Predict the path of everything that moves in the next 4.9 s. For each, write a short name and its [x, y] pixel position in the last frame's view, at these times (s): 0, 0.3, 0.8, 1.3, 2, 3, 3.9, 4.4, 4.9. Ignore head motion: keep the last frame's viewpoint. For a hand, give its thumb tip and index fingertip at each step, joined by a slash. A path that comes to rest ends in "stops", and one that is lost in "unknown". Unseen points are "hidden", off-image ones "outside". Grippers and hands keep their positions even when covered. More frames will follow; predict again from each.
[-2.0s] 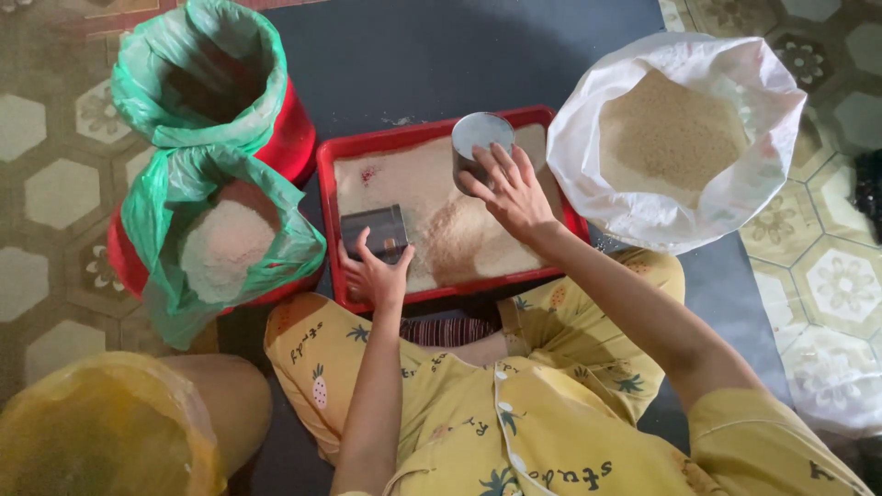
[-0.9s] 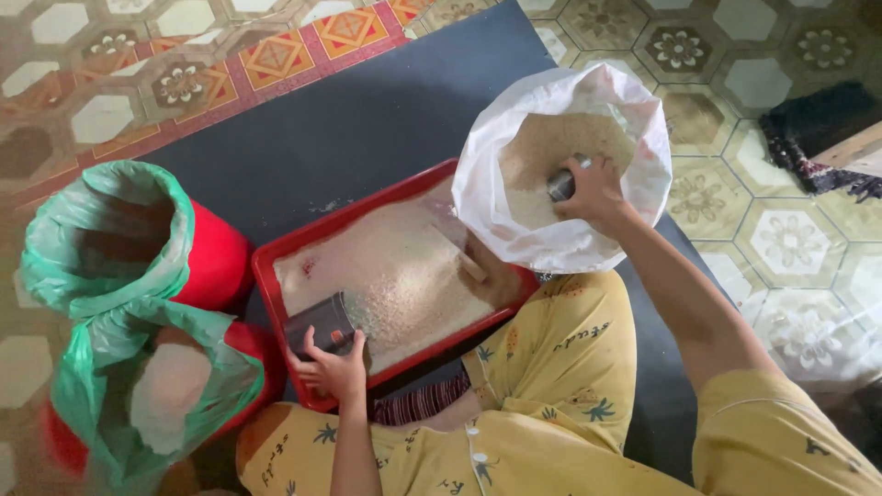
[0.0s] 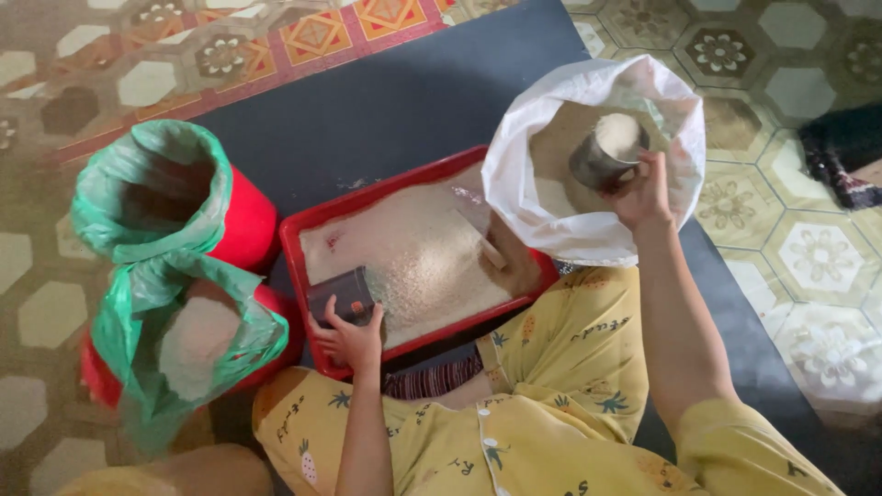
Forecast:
shiny silver metal can: [608, 152] [558, 134] [451, 168] [475, 155] [553, 156] [596, 171] [447, 196] [413, 200] [598, 139]
left hand: [382, 306]/[332, 296] [383, 301]/[333, 291] [387, 296]/[339, 286] [388, 296]/[339, 286] [520, 213]/[502, 220] [591, 181]/[565, 189] [364, 313]/[350, 309] [371, 310]/[350, 306] [438, 316]/[427, 305]
right hand: [644, 145]/[630, 150] [584, 134]/[579, 117] [442, 205]/[451, 158] [474, 205]/[462, 168] [562, 196]/[546, 162] [616, 144]/[609, 162] [446, 209]/[457, 165] [430, 234]/[391, 213] [572, 169]/[629, 120]

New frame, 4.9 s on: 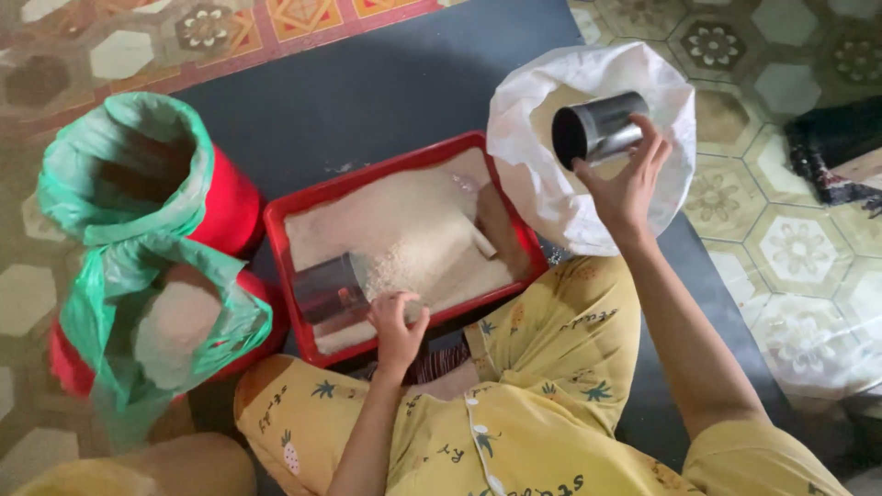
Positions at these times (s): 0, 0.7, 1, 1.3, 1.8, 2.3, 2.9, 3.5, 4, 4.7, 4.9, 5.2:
shiny silver metal can: [601, 130] [563, 153] [582, 171] [573, 168] [609, 127] [466, 164] [433, 171] [600, 89] [573, 155] [579, 151] [574, 162] [582, 139]
left hand: [430, 310]/[419, 299] [458, 313]/[449, 302] [459, 312]/[451, 303] [458, 313]/[450, 302] [455, 316]/[443, 304] [452, 317]/[448, 307] [459, 317]/[450, 306] [460, 313]/[446, 304] [454, 317]/[445, 307] [454, 313]/[445, 304] stops
right hand: [572, 161]/[635, 111] [570, 185]/[547, 153] [576, 191]/[573, 158] [580, 154]/[590, 156] [641, 119]/[623, 121] [482, 164]/[503, 121] [434, 208]/[409, 162] [571, 125]/[605, 79] [590, 177]/[561, 160] [569, 168]/[582, 139] [571, 151]/[581, 145] [608, 130]/[592, 146]

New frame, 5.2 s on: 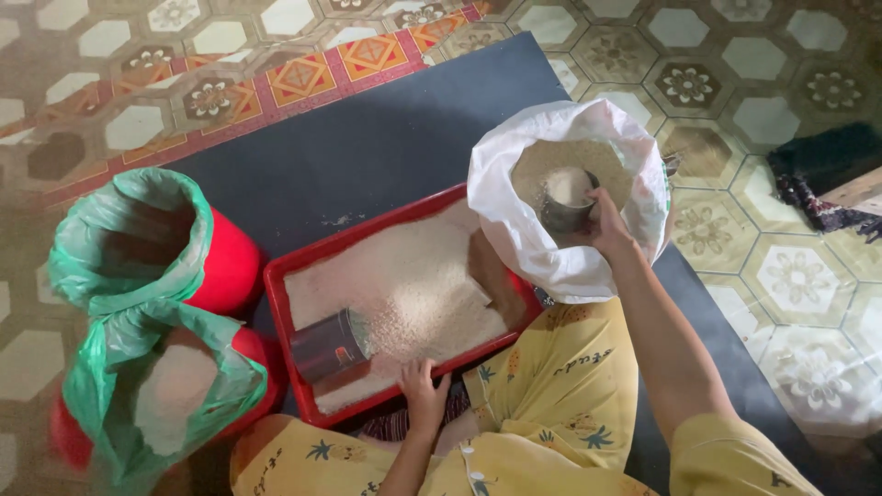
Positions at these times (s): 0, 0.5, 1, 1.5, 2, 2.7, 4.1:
shiny silver metal can: [568, 198] [498, 185] [443, 271] [429, 263] [407, 275] [602, 189] [586, 169]
right hand: [591, 191]/[579, 203] [533, 177]/[506, 178] [428, 275]/[456, 240] [425, 292]/[425, 247] [423, 301]/[393, 287] [595, 201]/[584, 183] [616, 169]/[601, 161]

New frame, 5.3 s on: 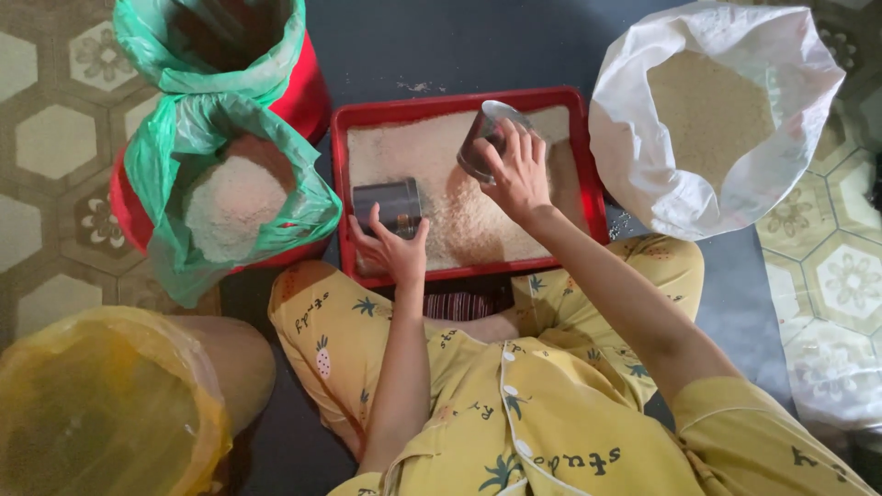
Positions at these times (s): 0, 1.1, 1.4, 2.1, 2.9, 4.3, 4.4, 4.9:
shiny silver metal can: [491, 141] [491, 189] stops
short wooden stick: hidden hidden hidden [533, 222] [553, 168] [564, 183] stops
left hand: [428, 221]/[374, 203] [476, 227]/[456, 234] [481, 217]/[458, 225] [482, 212]/[458, 216] [488, 209]/[466, 213] [457, 278]/[451, 274] [457, 279]/[451, 276] [484, 296]/[461, 274]
right hand: [488, 185]/[479, 142] [527, 209]/[540, 197] [529, 233]/[544, 227] [527, 208]/[538, 209] [562, 195]/[571, 188] [493, 282]/[496, 270] [492, 286]/[495, 274] [499, 285]/[507, 279]

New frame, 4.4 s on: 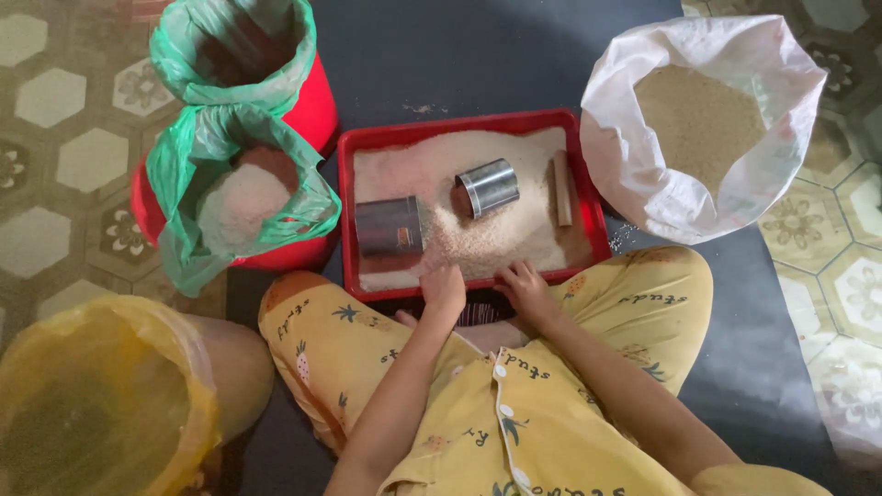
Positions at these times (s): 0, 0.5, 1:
left hand: [460, 283]/[455, 281] [486, 296]/[463, 276] [492, 286]/[477, 276]
right hand: [494, 287]/[497, 275] [500, 284]/[508, 278] [705, 302]/[715, 297]

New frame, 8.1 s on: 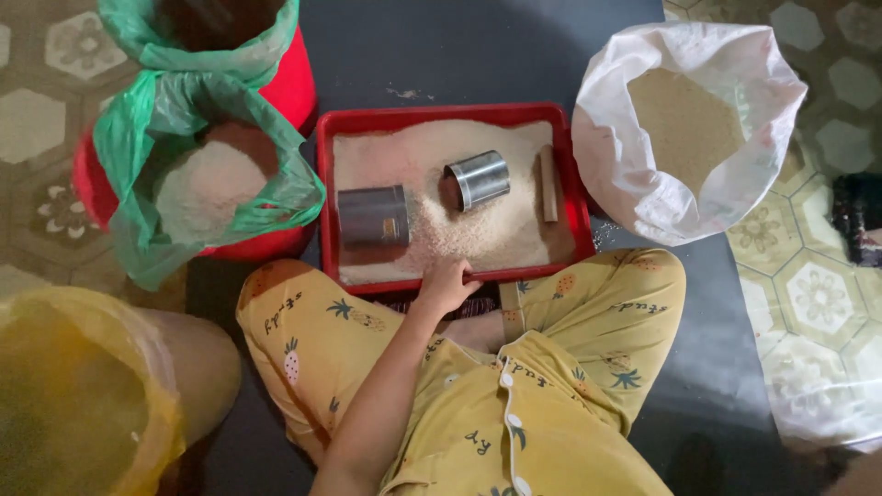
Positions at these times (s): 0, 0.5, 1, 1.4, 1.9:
shiny silver metal can: [477, 180] [477, 180] [477, 180] [459, 171] [501, 160]
left hand: [479, 284]/[469, 274] [473, 282]/[464, 271] [396, 222]/[341, 196] stops

